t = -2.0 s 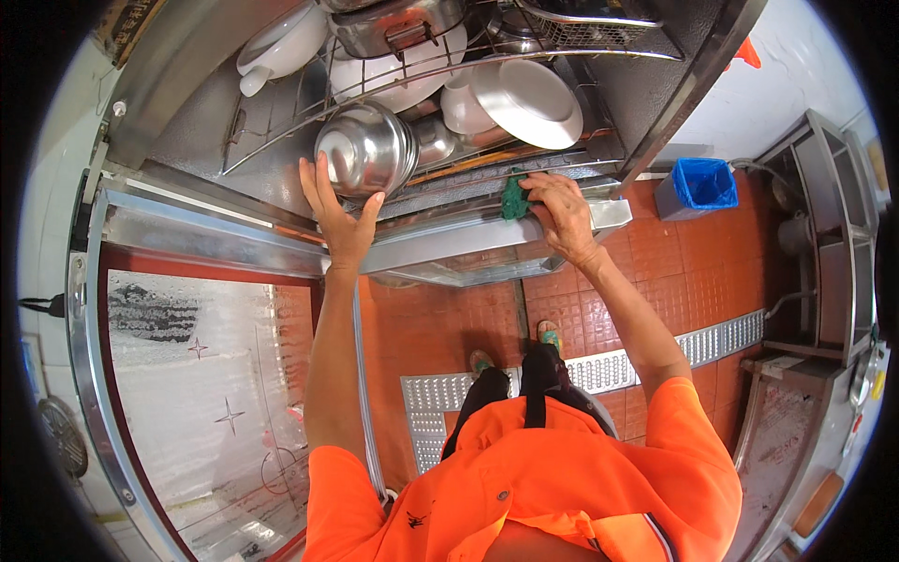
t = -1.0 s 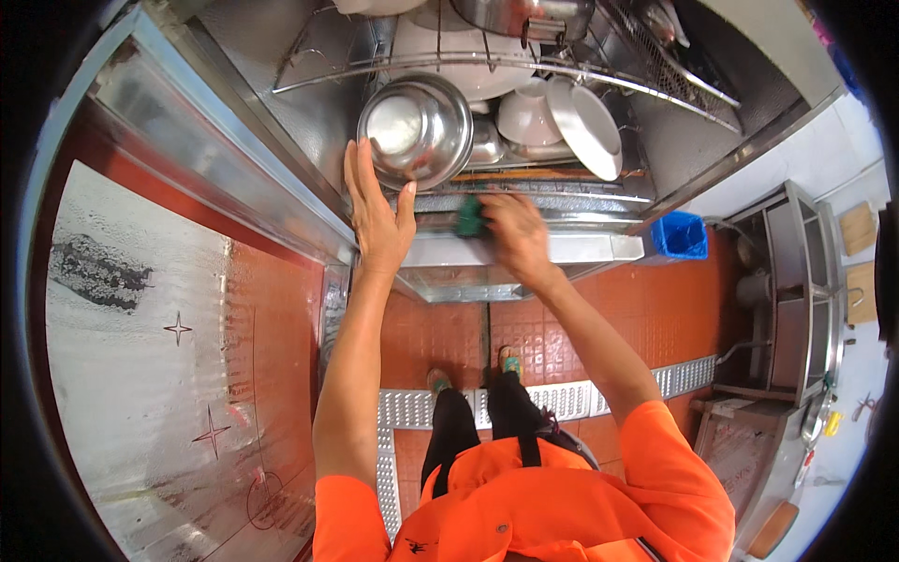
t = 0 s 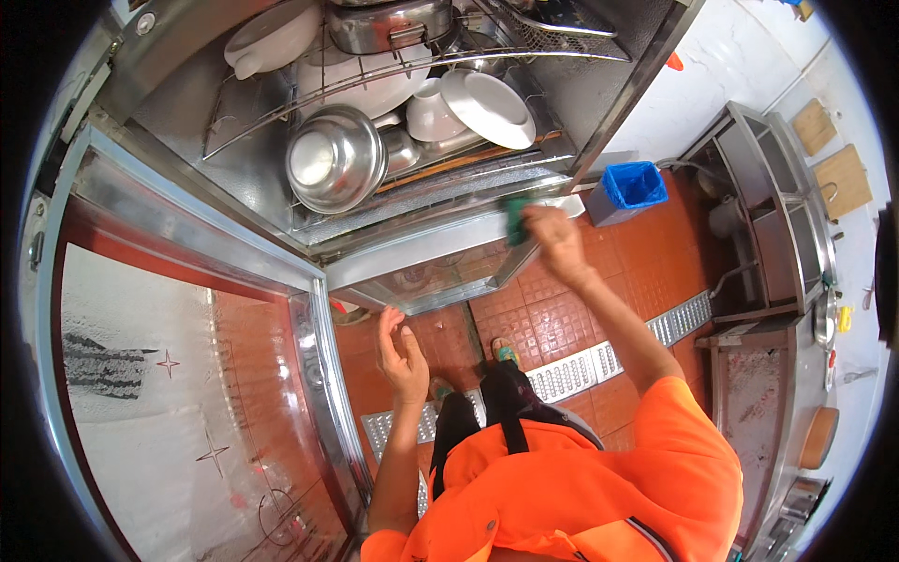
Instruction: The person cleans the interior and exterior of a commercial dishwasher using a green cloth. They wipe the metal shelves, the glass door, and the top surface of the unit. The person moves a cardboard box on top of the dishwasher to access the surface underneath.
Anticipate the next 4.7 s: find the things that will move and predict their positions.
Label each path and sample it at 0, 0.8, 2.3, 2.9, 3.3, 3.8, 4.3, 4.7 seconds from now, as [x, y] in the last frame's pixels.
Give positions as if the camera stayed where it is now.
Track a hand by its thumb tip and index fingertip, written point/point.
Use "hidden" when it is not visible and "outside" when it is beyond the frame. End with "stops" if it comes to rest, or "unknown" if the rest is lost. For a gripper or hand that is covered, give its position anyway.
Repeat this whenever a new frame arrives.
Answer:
green cloth: [514, 218] [541, 205] [474, 434] [330, 271] [491, 442] [482, 462] [403, 389] [322, 320]
large red-trimmed glass dishwasher door: [190, 407] [190, 407] [190, 407] [190, 407] [190, 407] [190, 407] [190, 407] [227, 502]
small steel-framed glass dishwasher door: [442, 267] [459, 261] [428, 381] [431, 379] [430, 383] [432, 392] [451, 423] [442, 431]
left hand: [403, 329]/[388, 308] [470, 315]/[469, 302] [462, 450]/[450, 435] [469, 449]/[450, 440] [466, 446]/[453, 432] [448, 462]/[462, 435] [449, 484]/[438, 471] outside/[335, 548]
right hand: [537, 228]/[531, 225] [557, 214]/[556, 199] [484, 425]/[478, 423] [342, 272]/[332, 270] [513, 439]/[503, 437] [496, 452]/[483, 453] [407, 374]/[394, 374] [333, 313]/[325, 308]

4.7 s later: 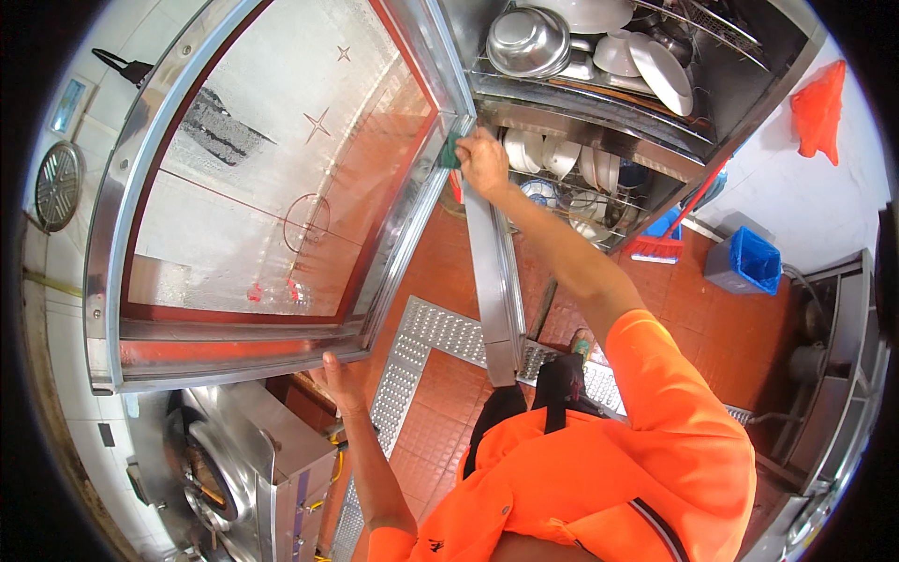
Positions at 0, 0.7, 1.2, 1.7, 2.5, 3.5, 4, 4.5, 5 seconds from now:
green cloth: [449, 152] [429, 172] [344, 321] [399, 214] [377, 115] outside [194, 173] [373, 195] [417, 174]
large red-trimmed glass dishwasher door: [281, 183] [282, 192] [292, 189] [293, 197] [297, 194] [302, 182] [289, 182] [286, 174] [290, 174]
left hand: [329, 356]/[310, 329] [333, 354]/[315, 327] [317, 365]/[314, 328] [323, 364]/[328, 327] [334, 368]/[337, 326] [327, 361]/[329, 321] [321, 369]/[319, 326] [313, 366]/[318, 317] [298, 356]/[308, 313]
right hand: [461, 152]/[458, 145] [449, 180]/[444, 178] [371, 317]/[363, 311] [422, 227]/[416, 218] [388, 128]/[389, 114] [357, 30]/[349, 9] [224, 167]/[201, 165] [370, 217]/[378, 187] [437, 174]/[436, 164]

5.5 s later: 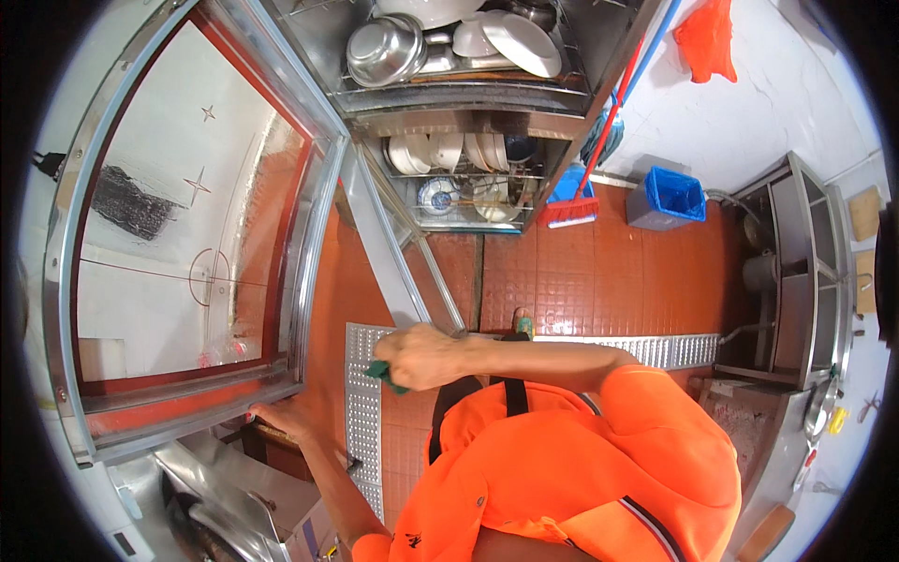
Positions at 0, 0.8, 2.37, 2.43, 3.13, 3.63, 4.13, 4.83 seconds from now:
green cloth: [384, 374] [509, 260] [585, 136] [594, 127] [579, 120] outside outside outside
large red-trimmed glass dishwasher door: [190, 232] [189, 228] [209, 237] [207, 232] [205, 243] [219, 222] [232, 228] [239, 233]
small steel-framed glass dishwasher door: [400, 260] [446, 219] [464, 182] stops
left hand: [248, 406]/[247, 378] [258, 406]/[255, 369] [327, 406]/[302, 382] [331, 404]/[303, 384] [327, 394]/[300, 392] [324, 401]/[305, 384] [330, 398]/[317, 384] [321, 400]/[306, 387]
right hand: [401, 362]/[391, 354] [516, 256]/[515, 246] [581, 148]/[585, 145] [601, 127]/[606, 122] [588, 122]/[592, 115] outside outside outside

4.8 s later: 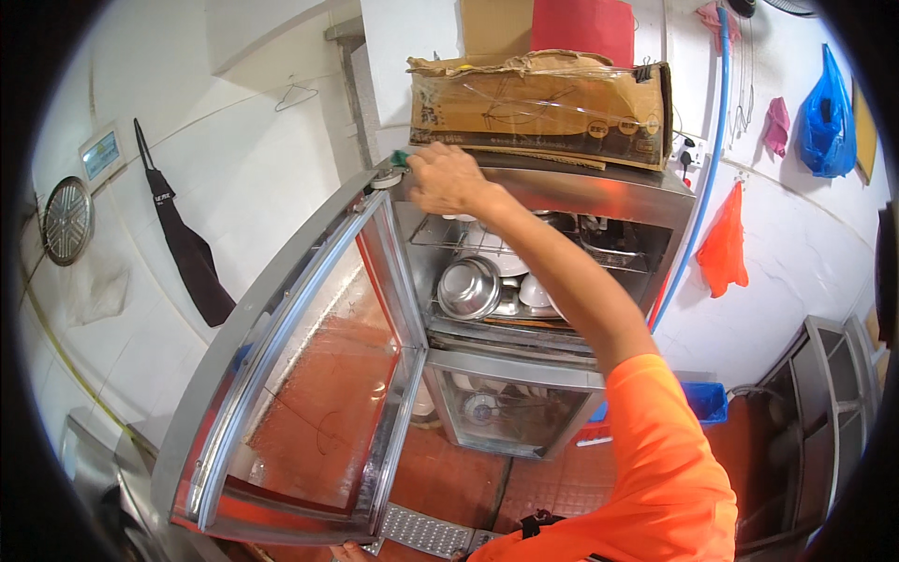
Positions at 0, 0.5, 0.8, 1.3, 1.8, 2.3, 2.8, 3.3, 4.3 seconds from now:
green cloth: [400, 159] [599, 170] [672, 179] [701, 216] [728, 348] [716, 345] [697, 300] [698, 234] [630, 153]
large red-trimmed glass dishwasher door: [316, 386] [305, 375] [306, 364] [322, 383] [488, 352] [493, 295] [540, 301] stops
taped cardboard box: [541, 112] [541, 112] [541, 112] [541, 112] [541, 112] [541, 112] [541, 102] [546, 59] [547, 72]
left hand: [345, 538]/[331, 524] [331, 530]/[323, 514] [327, 529]/[315, 511] [401, 542]/[375, 530] [581, 458]/[555, 444] [597, 378]/[584, 363] [614, 162]/[648, 107] [597, 108]/[656, 66] [599, 112]/[654, 70]
right hand: [418, 186]/[417, 162] [620, 190]/[614, 173] [690, 189]/[681, 180] [705, 209]/[689, 198] [731, 338]/[721, 348] [716, 348]/[713, 341] [698, 295]/[699, 290] [704, 231]/[707, 223] [657, 164]/[631, 158]

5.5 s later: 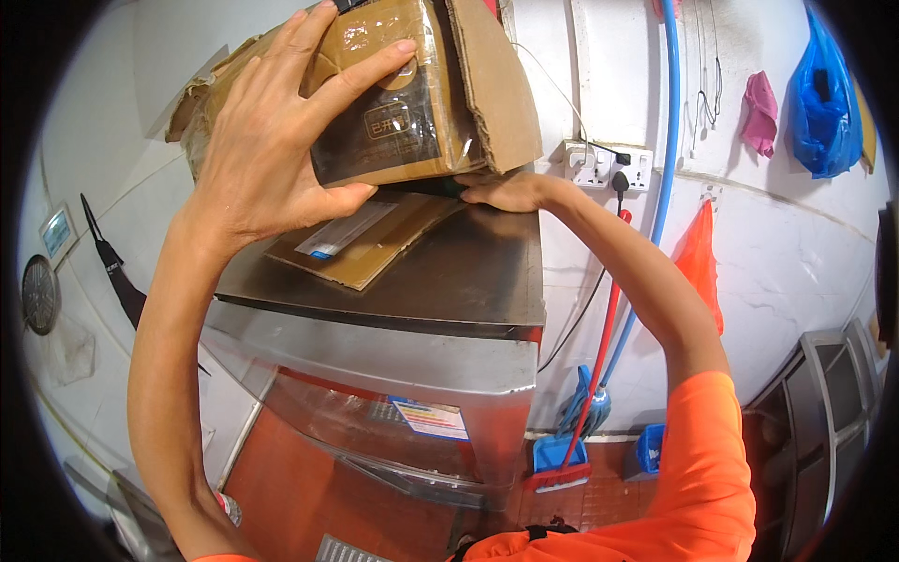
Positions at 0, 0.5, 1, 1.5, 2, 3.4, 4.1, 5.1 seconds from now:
green cloth: [452, 185] [499, 247] [515, 188] [523, 293] [530, 243] [585, 436] [206, 447] [211, 279]
taped cardboard box: [372, 98] [361, 109] [372, 106] [376, 129] [380, 135] [376, 158] stops
left hand: [353, 170]/[411, 53] [353, 180]/[420, 67] [350, 184]/[399, 66] [392, 219]/[398, 97] [392, 229]/[423, 118] [296, 278]/[310, 207] [196, 457]/[203, 427] [212, 282]/[212, 273]
right hand: [465, 201]/[463, 190] [543, 316]/[527, 255] [532, 207]/[524, 182] [532, 341]/[539, 323] [538, 248]/[540, 240] [603, 424]/[582, 410] [206, 446]/[200, 430] [184, 213]/[172, 200]

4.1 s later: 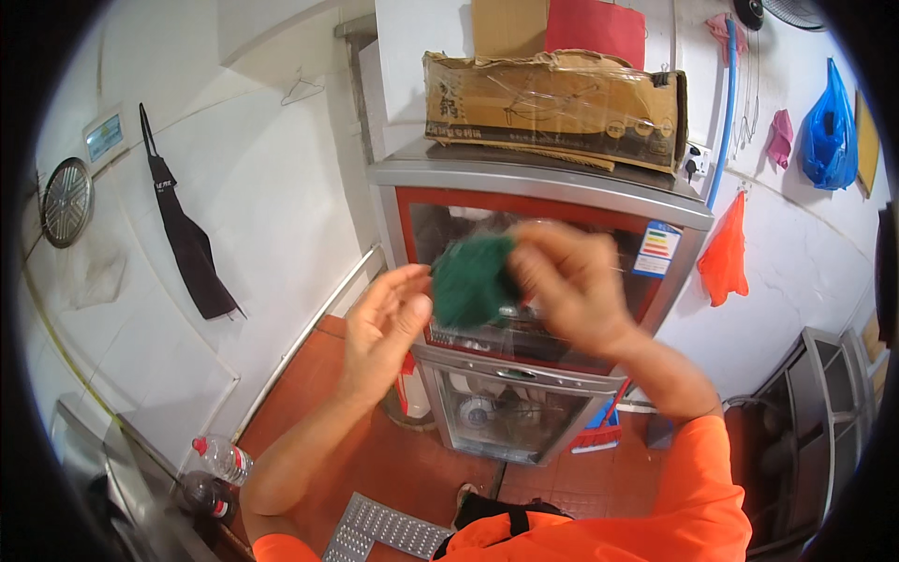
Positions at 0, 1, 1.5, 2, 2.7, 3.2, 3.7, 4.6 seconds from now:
green cloth: [473, 281] [413, 159] [435, 151] hidden hidden hidden [436, 143] hidden
taped cardboard box: [555, 112] [555, 112] [553, 109] [553, 87] [554, 101] [534, 106] [548, 98] [536, 100]
left hand: [426, 308]/[426, 281] [411, 163]/[418, 153] [423, 155]/[433, 151] [478, 131]/[491, 128] [475, 138]/[493, 136] [512, 134]/[526, 129] [399, 168]/[443, 165] [452, 138]/[475, 133]
right hand: [520, 257]/[511, 243] [439, 86]/[425, 72] [480, 71]/[496, 59] [472, 43]/[477, 32] [461, 46]/[472, 35] [458, 41]/[469, 32] [461, 47]/[470, 36] [456, 54]/[476, 43]

